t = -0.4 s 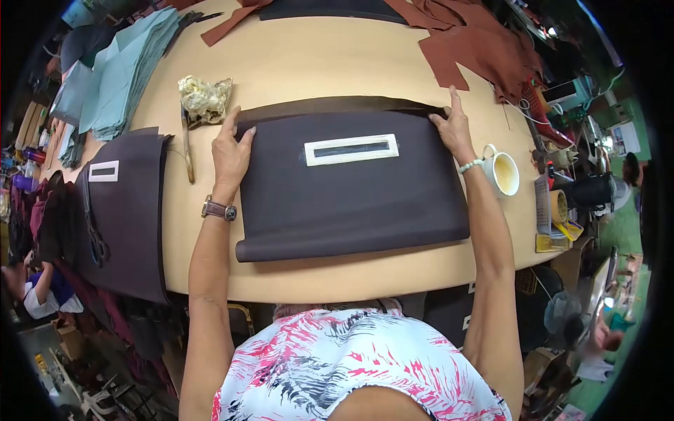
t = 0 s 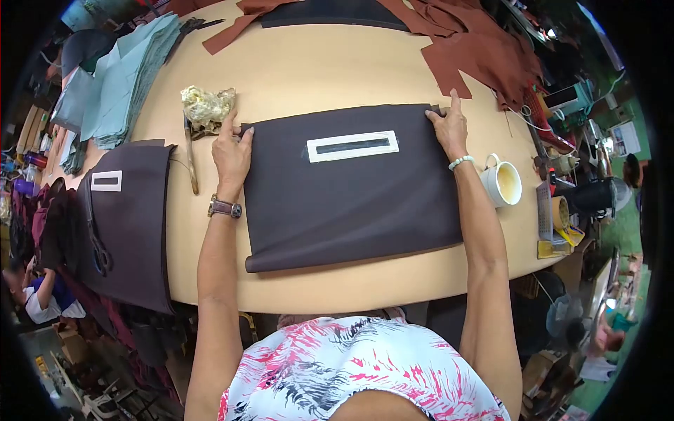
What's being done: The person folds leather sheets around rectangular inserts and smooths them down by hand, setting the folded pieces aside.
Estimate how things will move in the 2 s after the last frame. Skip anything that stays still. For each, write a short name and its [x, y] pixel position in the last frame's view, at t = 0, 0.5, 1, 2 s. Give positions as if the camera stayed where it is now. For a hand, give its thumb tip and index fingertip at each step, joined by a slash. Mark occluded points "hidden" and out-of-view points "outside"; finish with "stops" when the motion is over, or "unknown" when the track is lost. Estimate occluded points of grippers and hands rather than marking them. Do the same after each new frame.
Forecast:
left hand: [250, 130]/[235, 110] [247, 130]/[232, 112] [245, 132]/[236, 111] [362, 178]/[359, 130]
right hand: [427, 113]/[452, 92] [426, 108]/[452, 91] [425, 107]/[450, 92] [364, 295]/[392, 261]

